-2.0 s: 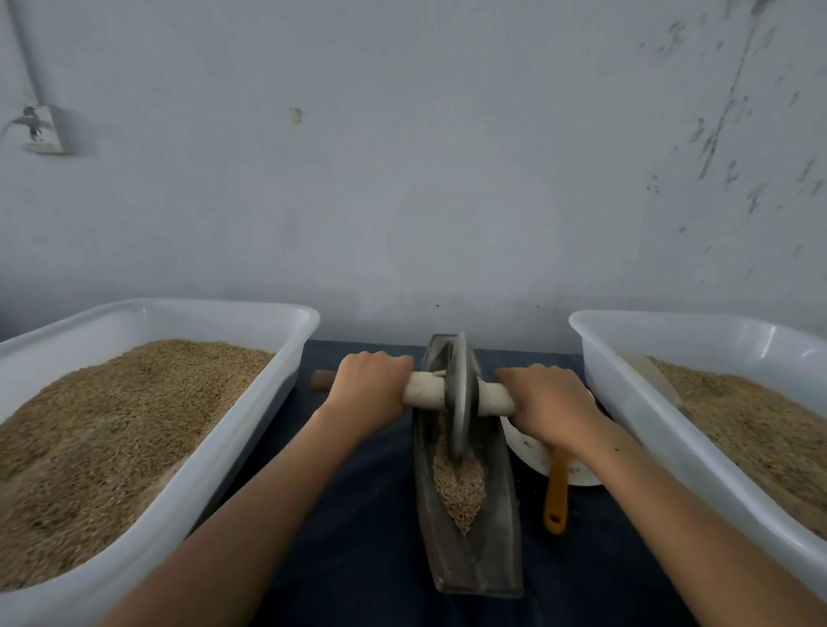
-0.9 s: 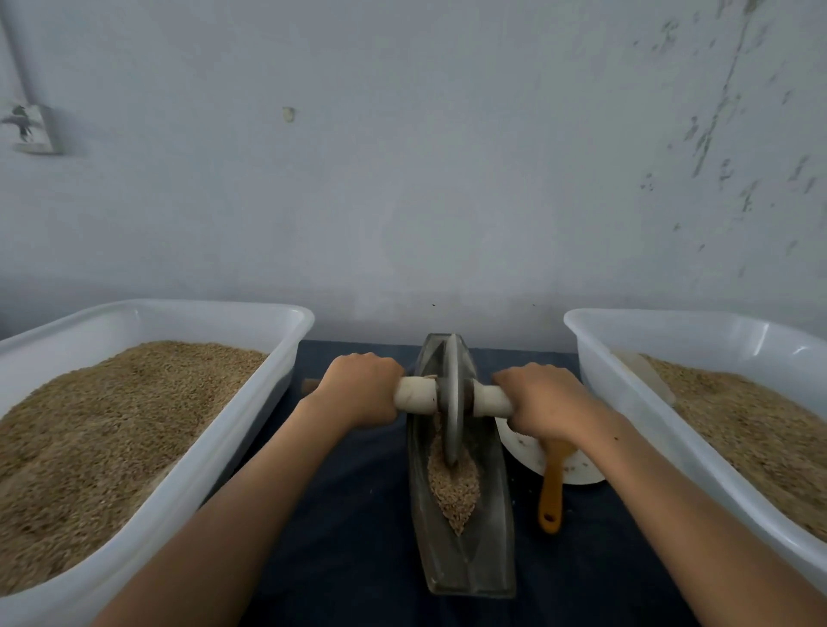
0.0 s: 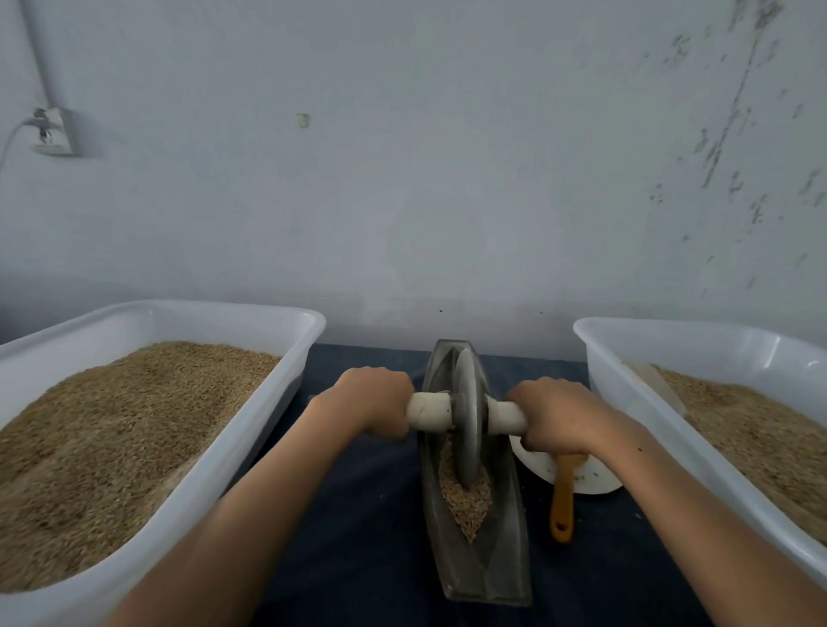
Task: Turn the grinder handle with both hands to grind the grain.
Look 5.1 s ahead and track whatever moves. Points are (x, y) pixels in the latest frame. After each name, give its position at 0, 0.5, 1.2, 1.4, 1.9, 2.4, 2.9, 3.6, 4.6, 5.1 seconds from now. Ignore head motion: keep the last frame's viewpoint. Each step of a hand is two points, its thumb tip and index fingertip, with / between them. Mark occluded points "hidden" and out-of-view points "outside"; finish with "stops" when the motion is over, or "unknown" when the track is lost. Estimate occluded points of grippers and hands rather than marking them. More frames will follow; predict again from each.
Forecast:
metal grinding wheel with wooden axle handle: (469, 414) (466, 404) (464, 402) (465, 415) (464, 402) (464, 397) (467, 415) (466, 415) (464, 400) (464, 414)
left hand: (400, 428)/(401, 405) (404, 406)/(404, 385) (409, 405)/(409, 383) (402, 433)/(402, 408) (410, 401)/(410, 381) (413, 395)/(412, 375) (404, 427)/(403, 402) (403, 429)/(403, 405) (413, 394)/(413, 377) (401, 426)/(404, 402)
right hand: (522, 434)/(508, 419) (517, 413)/(506, 402) (516, 408)/(506, 398) (517, 429)/(502, 412) (513, 406)/(505, 397) (513, 399)/(502, 387) (518, 432)/(500, 415) (519, 430)/(501, 415) (515, 406)/(504, 394) (519, 428)/(499, 413)

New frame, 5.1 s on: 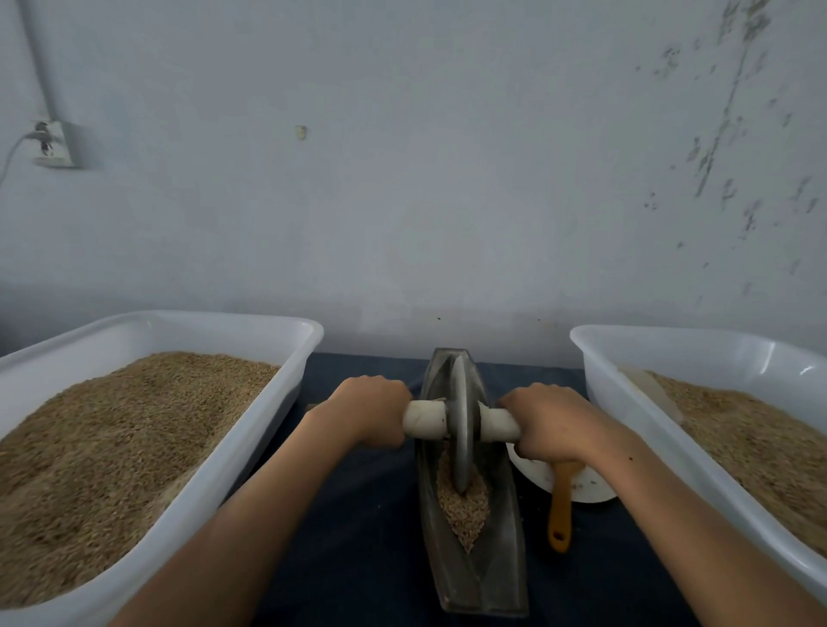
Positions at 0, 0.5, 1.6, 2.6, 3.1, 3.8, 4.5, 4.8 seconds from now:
metal grinding wheel with wooden axle handle: (461, 423) (461, 410) (462, 421) (462, 408) (463, 419) (464, 423) (464, 425) (458, 405)
left hand: (399, 436)/(402, 411) (410, 407)/(408, 387) (402, 430)/(401, 408) (409, 407)/(406, 390) (402, 432)/(401, 411) (401, 440)/(399, 415) (399, 441)/(401, 418) (409, 409)/(408, 387)
right hand: (517, 436)/(497, 421) (512, 416)/(498, 402) (516, 437)/(500, 421) (509, 406)/(503, 399) (516, 431)/(499, 419) (520, 442)/(500, 426) (521, 445)/(501, 427) (508, 404)/(503, 394)

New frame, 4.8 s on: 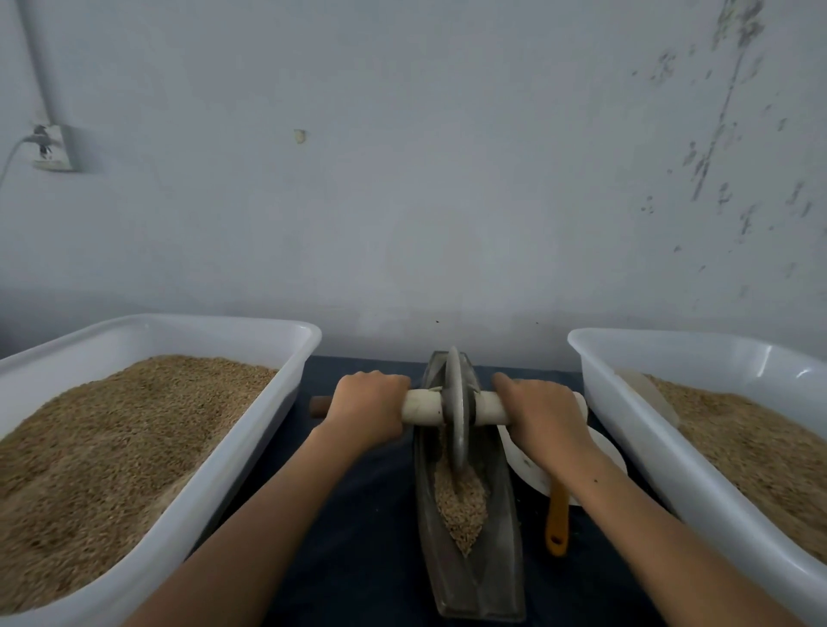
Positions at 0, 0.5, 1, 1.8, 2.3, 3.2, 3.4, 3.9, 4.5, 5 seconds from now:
metal grinding wheel with wooden axle handle: (456, 408) (460, 424) (463, 418) (462, 423) (460, 409) (460, 419) (464, 428) (460, 415) (457, 407) (458, 416)
left hand: (407, 412)/(407, 390) (397, 439)/(400, 417) (401, 425)/(401, 405) (400, 435)/(397, 414) (407, 404)/(405, 386) (400, 427)/(399, 405) (398, 444)/(395, 422) (402, 416)/(402, 394) (408, 398)/(406, 382) (402, 414)/(402, 395)
right hand: (506, 407)/(501, 397) (518, 436)/(501, 424) (518, 436)/(502, 423) (518, 439)/(501, 426) (509, 409)/(503, 400) (517, 430)/(505, 419) (520, 450)/(500, 430) (516, 425)/(503, 414) (512, 412)/(504, 399) (514, 424)/(502, 412)

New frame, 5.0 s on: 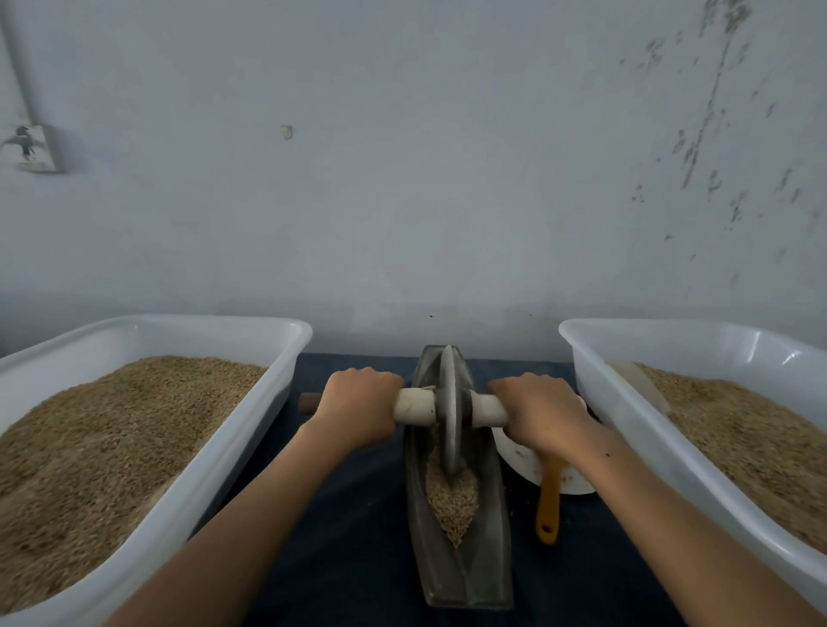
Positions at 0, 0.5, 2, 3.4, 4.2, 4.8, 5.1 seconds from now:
left hand: (394, 408)/(394, 390) (389, 438)/(389, 412) (391, 429)/(391, 406) (392, 428)/(390, 405) (396, 412)/(396, 392) (397, 424)/(397, 400) (397, 406)/(396, 389)
right hand: (506, 416)/(493, 404) (512, 439)/(495, 420) (510, 437)/(495, 419) (510, 442)/(493, 423) (504, 414)/(490, 406) (509, 432)/(491, 417) (496, 402)/(490, 392)

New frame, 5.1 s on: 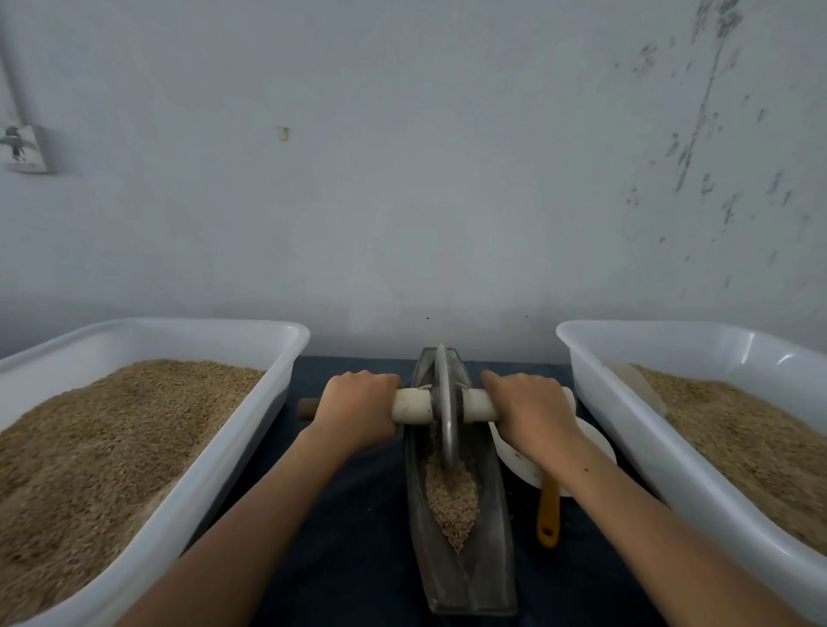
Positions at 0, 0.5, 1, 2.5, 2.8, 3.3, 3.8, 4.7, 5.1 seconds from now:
metal grinding wheel with wooden axle handle: (445, 406) (451, 412) (453, 427) (451, 418) (452, 408) (452, 412) (454, 425) (451, 409) (453, 423)
left hand: (395, 410)/(395, 392) (395, 407)/(395, 388) (389, 441)/(387, 417) (391, 427)/(388, 403) (396, 403)/(395, 384) (395, 407)/(395, 389) (390, 432)/(389, 406) (397, 411)/(396, 388) (388, 434)/(387, 407)
right hand: (495, 405)/(488, 394) (506, 423)/(489, 412) (510, 448)/(494, 429) (505, 429)/(487, 415) (497, 411)/(490, 399) (500, 416)/(488, 409) (506, 440)/(488, 421) (495, 410)/(483, 400) (505, 434)/(487, 422)

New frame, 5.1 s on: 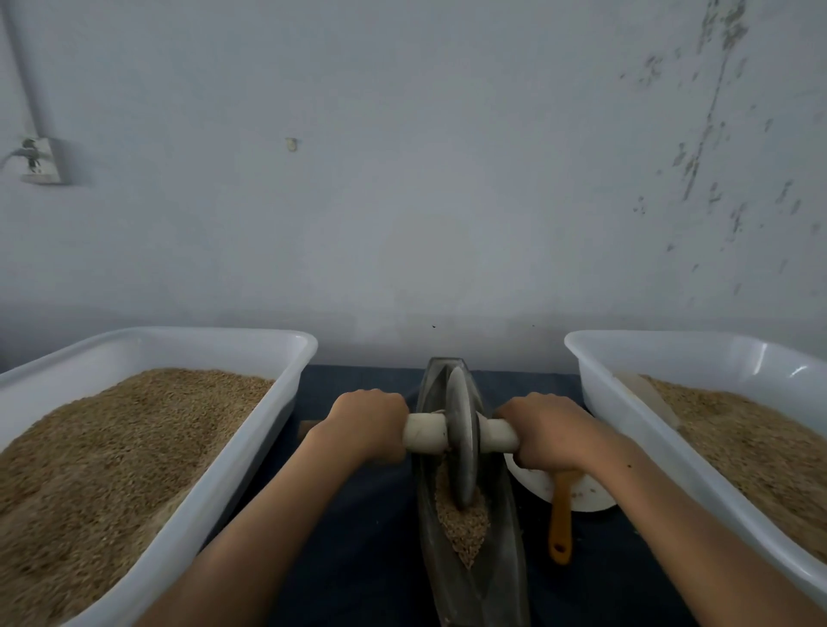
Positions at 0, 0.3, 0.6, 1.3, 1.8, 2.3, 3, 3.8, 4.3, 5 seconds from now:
metal grinding wheel with wooden axle handle: (461, 434) (460, 420) (460, 427) (461, 427) (462, 415) (461, 430) (461, 427) (458, 416) (460, 434) (461, 434)
left hand: (396, 445)/(394, 417) (406, 417)/(407, 396) (402, 430)/(401, 407) (398, 429)/(397, 405) (401, 410)/(402, 392) (398, 435)/(395, 414) (399, 430)/(396, 409) (402, 411)/(402, 394) (396, 447)/(393, 422) (395, 447)/(395, 419)
right hand: (514, 446)/(496, 433) (506, 425)/(495, 417) (513, 437)/(497, 423) (516, 441)/(504, 423) (510, 416)/(501, 405) (519, 445)/(504, 429) (517, 437)/(503, 423) (511, 422)/(502, 409) (519, 449)/(503, 432) (518, 450)/(504, 432)

